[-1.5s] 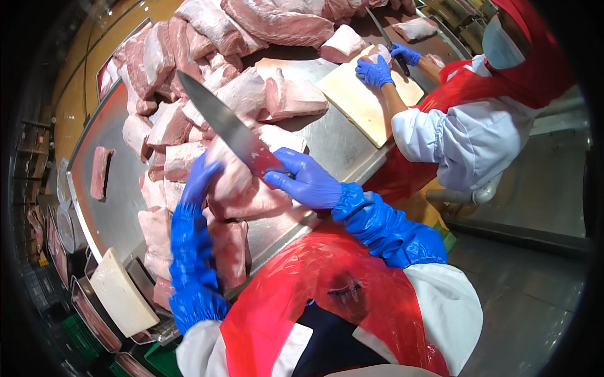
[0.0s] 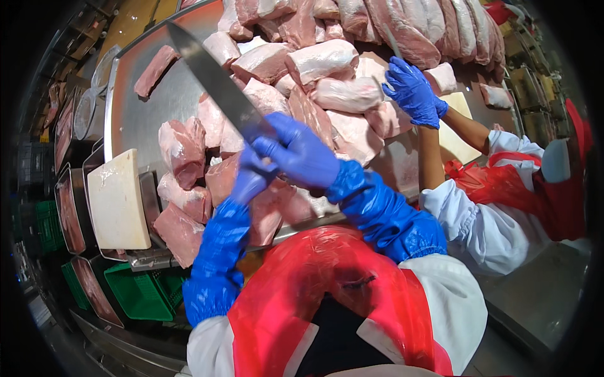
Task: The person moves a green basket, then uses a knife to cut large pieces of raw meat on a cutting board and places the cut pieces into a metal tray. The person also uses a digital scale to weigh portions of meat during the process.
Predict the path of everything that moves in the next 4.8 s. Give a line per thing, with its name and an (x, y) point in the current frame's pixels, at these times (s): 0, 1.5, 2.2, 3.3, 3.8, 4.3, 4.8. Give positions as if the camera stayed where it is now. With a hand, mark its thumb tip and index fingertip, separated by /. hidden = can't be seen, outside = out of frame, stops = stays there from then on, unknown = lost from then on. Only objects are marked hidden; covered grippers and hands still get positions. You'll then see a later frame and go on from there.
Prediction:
large kitchen knife: (228, 96) (261, 76) (318, 124) (418, 148) (418, 138) (418, 150) (425, 143)
pale pork loin chunk: (389, 118) (389, 118) (389, 118) (356, 72) (371, 83) (362, 78) (362, 78)
left hand: (280, 153)/(271, 136) (222, 209)/(186, 204) (217, 203)/(190, 202) (356, 73)/(358, 47) (378, 125)/(380, 87) (389, 154)/(394, 121) (388, 120)/(376, 100)
right hand: (260, 145)/(255, 130) (283, 90)/(283, 83) (335, 157)/(330, 157) (425, 194)/(414, 187) (427, 183)/(414, 176) (427, 189)/(415, 184) (432, 187)/(422, 180)

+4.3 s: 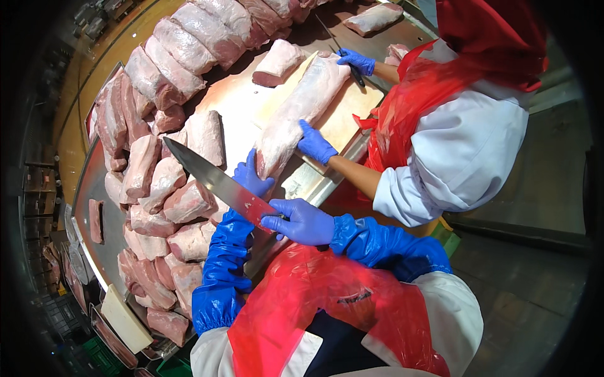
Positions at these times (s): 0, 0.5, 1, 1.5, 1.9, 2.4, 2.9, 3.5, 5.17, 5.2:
large kitchen knife: (231, 191) (234, 179) (259, 154) (239, 168) (243, 176) (245, 177) (255, 184) (276, 173) (256, 190) (256, 189)
left hand: (270, 181)/(252, 148) (252, 149)/(237, 136) (274, 78)/(275, 67) (235, 125)/(238, 121) (236, 165)/(235, 157) (264, 217)/(251, 200) (261, 185)/(242, 161) (256, 152)/(237, 118) (278, 206)/(258, 185) (278, 206)/(257, 184)
right hand: (263, 222)/(259, 220) (269, 216)/(265, 211) (284, 199)/(288, 201) (274, 206)/(276, 202) (277, 212)/(279, 206) (278, 211)/(280, 204) (292, 219)/(297, 217) (312, 203)/(315, 201) (292, 216)/(296, 212) (293, 214)/(297, 211)

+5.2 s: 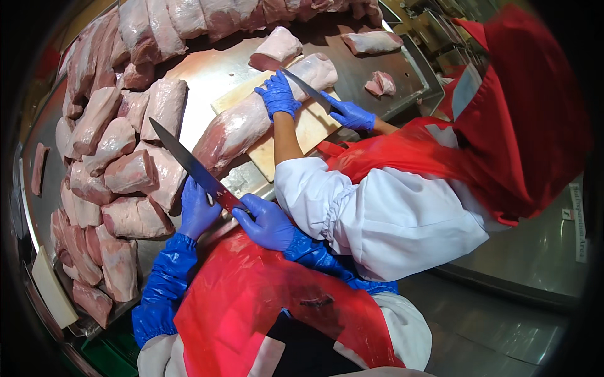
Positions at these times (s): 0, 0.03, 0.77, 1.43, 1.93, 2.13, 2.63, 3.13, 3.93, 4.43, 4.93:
large kitchen knife: (205, 176) (205, 175) (196, 188) (173, 197) (176, 194) (183, 194) (178, 194) (177, 194) (175, 196) (177, 199) (178, 204)
left hand: (221, 197)/(205, 170) (221, 197)/(205, 169) (221, 198)/(202, 165) (213, 217)/(211, 215) (212, 217)/(212, 212) (211, 216)/(211, 210) (212, 216)/(213, 210) (211, 218)/(213, 211) (213, 217)/(213, 210) (213, 219)/(213, 212) (213, 223)/(211, 211)
right hand: (236, 212)/(240, 209) (237, 211)/(241, 209) (229, 216)/(233, 214) (214, 227)/(221, 223) (217, 228)/(223, 224) (221, 227)/(228, 224) (219, 227)/(226, 224) (217, 228)/(224, 225) (218, 230)/(224, 224) (218, 232)/(225, 228) (216, 237)/(224, 234)

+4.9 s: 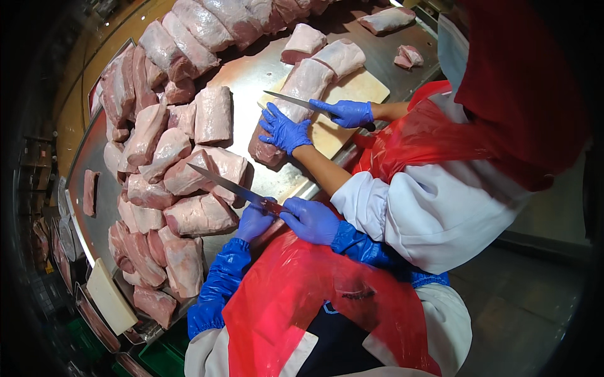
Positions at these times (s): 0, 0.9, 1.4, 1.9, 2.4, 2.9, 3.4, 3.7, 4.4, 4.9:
large kitchen knife: (242, 191) (234, 201) (232, 208) (232, 207) (235, 206) (234, 204) (236, 207) (228, 236) (166, 272) (138, 278)
left hand: (276, 213)/(273, 203) (270, 208)/(272, 204) (269, 207)/(271, 204) (269, 207)/(271, 204) (269, 207)/(271, 203) (269, 207)/(271, 202) (272, 208)/(274, 202) (270, 222)/(270, 216) (199, 298)/(196, 294) (162, 310)/(151, 305)
right hand: (283, 217)/(289, 214) (272, 223)/(278, 220) (270, 229)/(275, 225) (270, 229)/(275, 225) (271, 226)/(276, 224) (271, 227)/(278, 224) (273, 234)/(278, 229) (262, 253)/(265, 248) (193, 280)/(197, 276) (156, 297)/(161, 294)

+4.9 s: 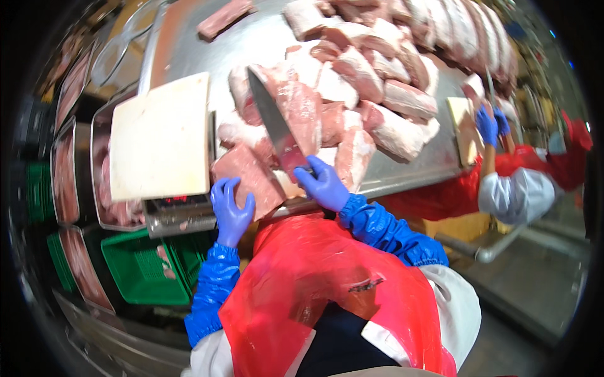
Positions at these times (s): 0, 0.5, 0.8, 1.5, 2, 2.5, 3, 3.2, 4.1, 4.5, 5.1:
large kitchen knife: (280, 134) (284, 137) (297, 149) (287, 129) (226, 139) (193, 156) (113, 180) (83, 210) (118, 273) (128, 255) (167, 202)
honing steel with black handle: hidden hidden hidden hidden (138, 198) (139, 223) (100, 261) (76, 319) (78, 347) (77, 335) (122, 257)
lean pink pork block: (249, 179) (249, 178) (253, 178) (242, 188) (196, 209) stops
left hand: (251, 195)/(238, 181) (261, 201)/(242, 179) (257, 198)/(240, 179) (249, 205)/(242, 193) (161, 209)/(151, 198) (151, 248)/(143, 241) (84, 272)/(91, 275) (94, 315)/(96, 320) (107, 347)/(104, 351) (90, 328)/(90, 331) (163, 284)/(158, 282)
right hand: (297, 172)/(297, 173) (302, 180)/(299, 173) (318, 187)/(312, 178) (296, 170)/(296, 165) (226, 163)/(230, 164) (193, 190)/(197, 188) (127, 209)/(131, 203) (98, 235)/(100, 229) (119, 277)/(131, 262) (132, 272)/(148, 256) (180, 238)/(202, 255)

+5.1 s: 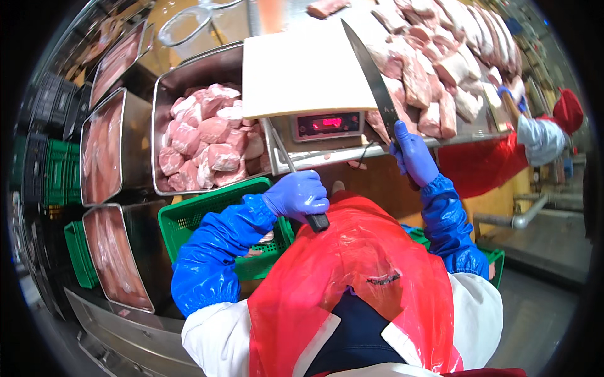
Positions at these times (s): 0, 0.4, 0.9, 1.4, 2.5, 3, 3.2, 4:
large kitchen knife: (380, 94) (400, 110) (399, 104) (398, 94) (377, 52) (357, 66) (332, 58) (357, 103)
honing steel with black handle: (288, 162) (273, 144) (289, 140) (289, 140) (289, 140) hidden hidden hidden
lean pink pork block: (379, 123) (379, 123) (379, 123) (388, 118) (324, 66) (320, 60) (326, 55) (328, 59)
left hand: (315, 215)/(319, 206) (285, 185)/(301, 177) (287, 177)/(295, 145) (384, 131)/(362, 127) (305, 63)/(291, 58) (299, 83)/(295, 72) (312, 83)/(309, 73) (299, 89)/(294, 85)
right hand: (398, 121)/(395, 153) (414, 135)/(399, 165) (401, 125)/(398, 135) (402, 112)/(394, 110) (373, 62)/(365, 62) (365, 89)/(360, 94) (349, 79)/(342, 73) (420, 119)/(393, 102)

